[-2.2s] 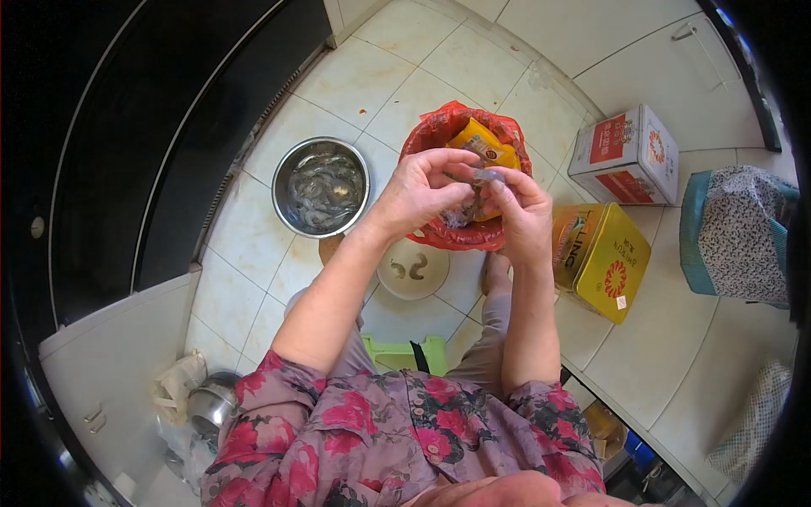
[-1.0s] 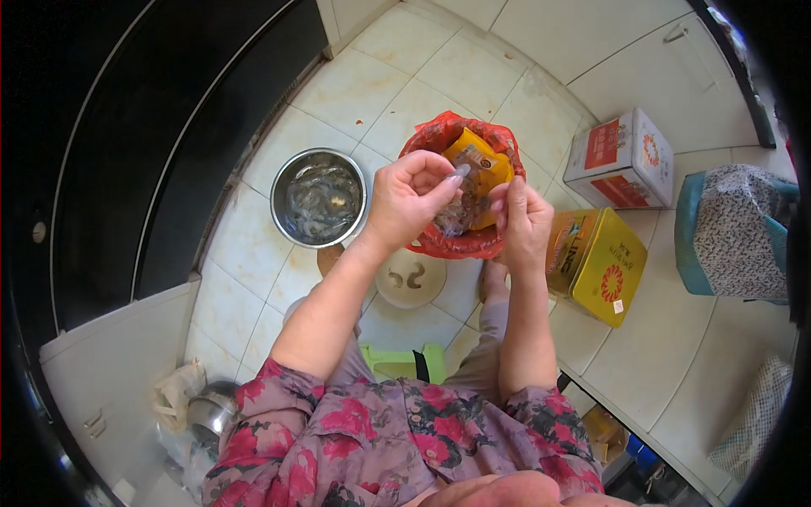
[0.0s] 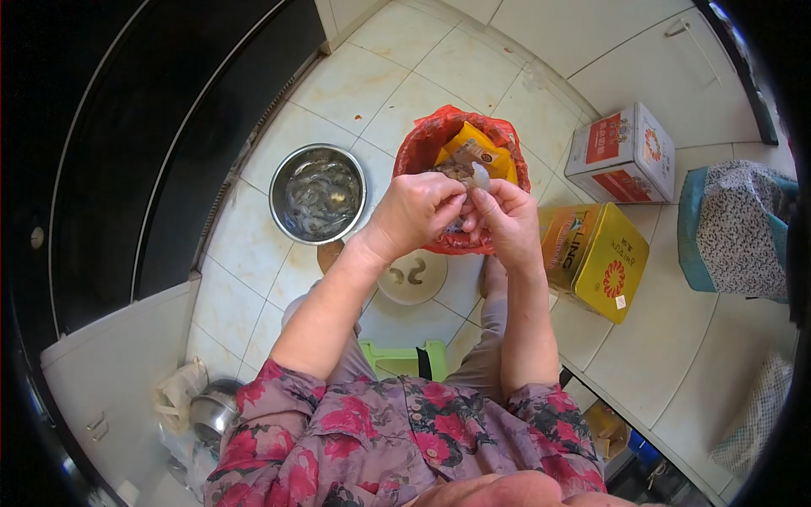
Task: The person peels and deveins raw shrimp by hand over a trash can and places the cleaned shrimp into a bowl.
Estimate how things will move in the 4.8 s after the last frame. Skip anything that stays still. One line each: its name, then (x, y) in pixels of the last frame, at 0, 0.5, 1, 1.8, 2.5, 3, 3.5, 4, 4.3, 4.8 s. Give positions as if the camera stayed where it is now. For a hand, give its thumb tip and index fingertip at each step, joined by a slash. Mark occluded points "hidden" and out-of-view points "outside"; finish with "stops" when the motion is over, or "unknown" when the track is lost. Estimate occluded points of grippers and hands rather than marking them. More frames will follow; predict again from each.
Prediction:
raw gray shrimp: (480, 177) (469, 182) (467, 183) (469, 189) (478, 191) (486, 197) (503, 193) (496, 194) (488, 195) (504, 189)
left hand: (456, 199)/(460, 186) (456, 197)/(460, 184) (456, 196)/(454, 189) (461, 201)/(458, 202) (470, 202)/(471, 211) (478, 199)/(485, 207) (490, 188)/(482, 189) (484, 210)/(482, 205) (483, 212)/(479, 212) (471, 200)/(470, 199)
right hand: (477, 193)/(468, 192) (472, 194)/(459, 194) (471, 195)/(466, 185) (471, 205)/(468, 196) (481, 206)/(479, 199) (491, 207)/(489, 200) (510, 199)/(507, 194) (496, 206)/(498, 199) (493, 208)/(491, 198) (508, 196)/(503, 185)

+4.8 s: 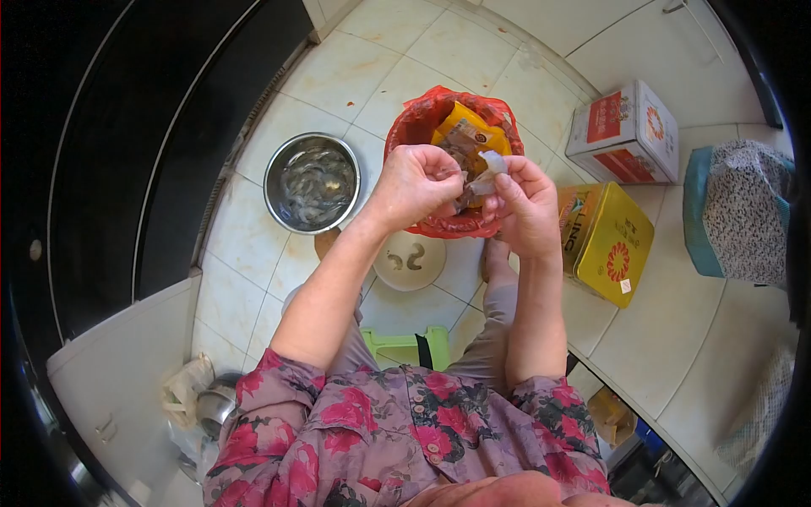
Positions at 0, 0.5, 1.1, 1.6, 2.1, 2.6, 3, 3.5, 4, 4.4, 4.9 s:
raw gray shrimp: (493, 167) (475, 173) (463, 174) (476, 167) (467, 173) (468, 171) (498, 162) (489, 166) (461, 157) stops
left hand: (459, 181)/(458, 180) (475, 181)/(476, 179) (458, 187)/(460, 182) (461, 162)/(464, 159) (460, 172)/(466, 175) (456, 169)/(461, 167) (456, 166)/(462, 157) (474, 162)/(481, 142) (459, 156)/(466, 163) (450, 155)/(463, 157) (448, 157)/(461, 159)
right hand: (497, 175)/(491, 163) (484, 181)/(479, 174) (474, 182)/(469, 175) (492, 168)/(479, 159) (476, 178)/(470, 169) (482, 176)/(475, 166) (515, 173)/(496, 157) (507, 173)/(486, 159) (483, 168)/(471, 158) (472, 176)/(470, 166) (472, 177)/(476, 170)

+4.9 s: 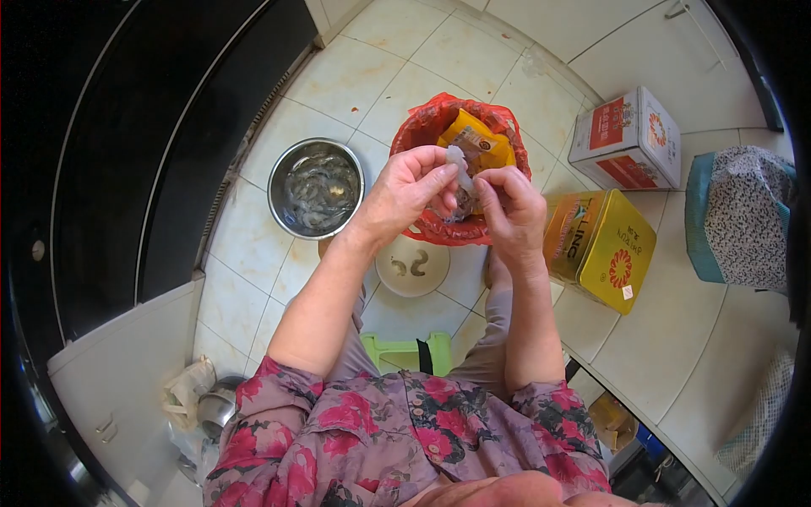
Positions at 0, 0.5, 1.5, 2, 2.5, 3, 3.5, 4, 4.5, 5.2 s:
raw gray shrimp: (461, 169) (458, 170) (448, 147) (455, 159) (464, 170) (464, 170) (457, 165) (459, 176) (470, 173) (455, 168)
left hand: (455, 167)/(468, 168) (456, 170)/(465, 169) (437, 146)/(449, 141) (444, 152)/(457, 152) (457, 171)/(466, 166) (458, 173)/(470, 171) (440, 158)/(460, 154) (444, 168)/(466, 164) (460, 180)/(473, 165) (452, 172)/(460, 157)
right hand: (478, 186)/(481, 179) (471, 191)/(474, 184) (501, 183)/(504, 176) (499, 179)/(502, 168) (474, 185)/(475, 180) (471, 191)/(476, 186) (489, 185)/(495, 181) (490, 182)/(494, 175) (466, 182)/(466, 178) (456, 181)/(462, 172)

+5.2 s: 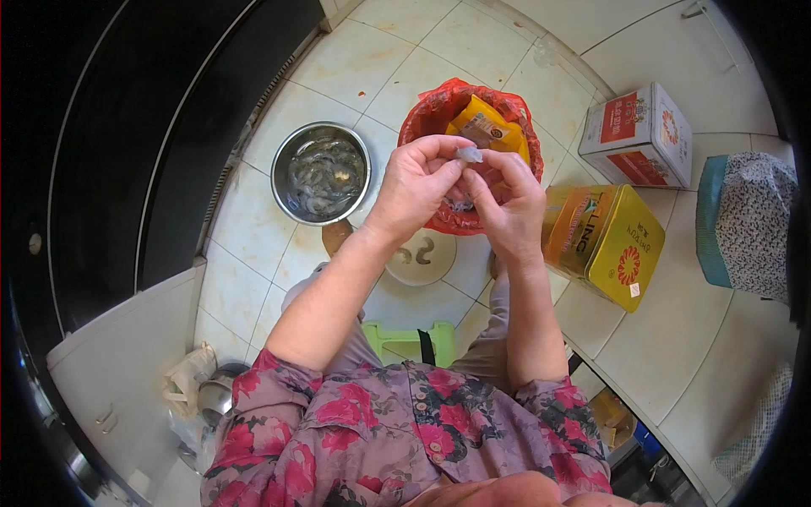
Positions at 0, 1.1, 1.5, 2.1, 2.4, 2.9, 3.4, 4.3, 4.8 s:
raw gray shrimp: (469, 156) (465, 157) (470, 163) (457, 163) (452, 164) (455, 169) (456, 163) (456, 168) (463, 171)
left hand: (466, 159)/(474, 144) (460, 157)/(466, 145) (472, 169)/(469, 155) (469, 172)/(469, 158) (466, 171)/(466, 160) (463, 172)/(461, 162) (460, 169)/(460, 157) (467, 172)/(468, 159) (472, 179)/(476, 162)
right hand: (470, 169)/(477, 160) (492, 169)/(490, 154) (497, 164)/(494, 160) (490, 166)/(485, 162) (479, 170)/(478, 162) (484, 173)/(484, 169) (501, 169)/(499, 166) (484, 174)/(485, 160) (489, 183)/(492, 174)

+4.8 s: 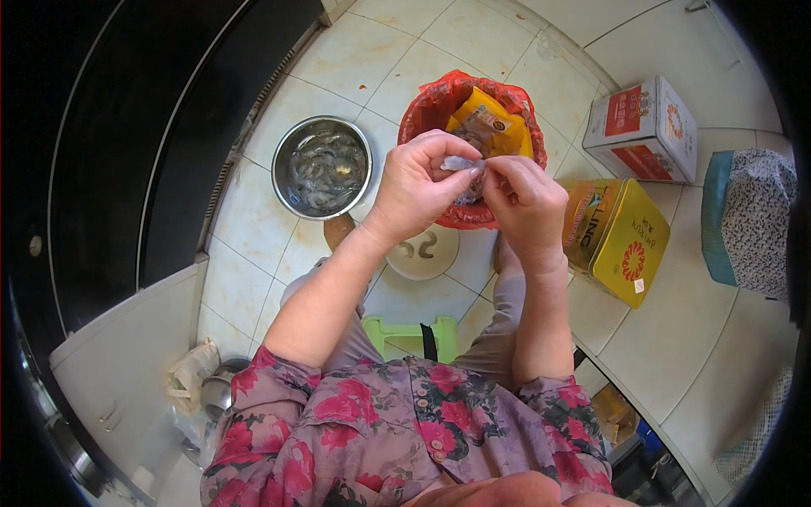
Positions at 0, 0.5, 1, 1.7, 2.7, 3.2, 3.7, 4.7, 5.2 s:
left hand: (473, 172)/(477, 154) (474, 173)/(478, 155) (474, 170)/(476, 153) (471, 176)/(475, 159) (467, 175)/(475, 158) (470, 178)/(476, 164) (460, 158)/(470, 140) (469, 161)/(475, 143) (464, 168)/(476, 147)
right hand: (491, 176)/(493, 167) (494, 175)/(498, 168) (498, 171)/(502, 166) (487, 174)/(491, 166) (486, 174)/(489, 166) (492, 175)/(498, 172) (507, 168)/(510, 163) (498, 163)/(498, 150) (483, 170)/(491, 152)

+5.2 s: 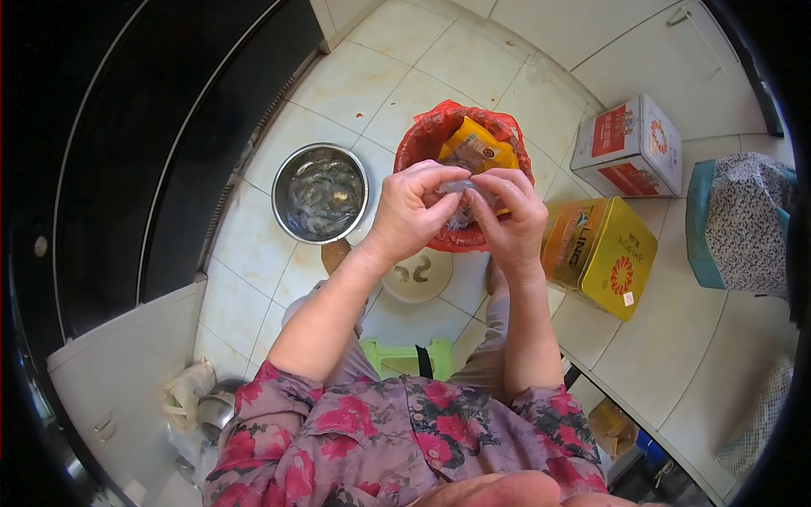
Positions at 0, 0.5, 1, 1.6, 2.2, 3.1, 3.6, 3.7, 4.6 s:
raw gray shrimp: (460, 186) (463, 194) (469, 193) (470, 192) (467, 177) (466, 187) (462, 168) stops
left hand: (455, 194)/(466, 174) (464, 201)/(472, 190) (470, 202)/(479, 189) (467, 200)/(479, 185) (458, 183)/(465, 168) (465, 194)/(475, 178) (453, 168)/(463, 169) (450, 166)/(462, 171) (467, 178)/(478, 187)
right hand: (472, 195)/(479, 179) (480, 202)/(483, 196) (488, 199)/(492, 195) (494, 196)/(499, 193) (513, 189)/(517, 188) (483, 192)/(486, 179) (511, 185)/(512, 182) (510, 182)/(510, 180) (475, 194)/(480, 187)

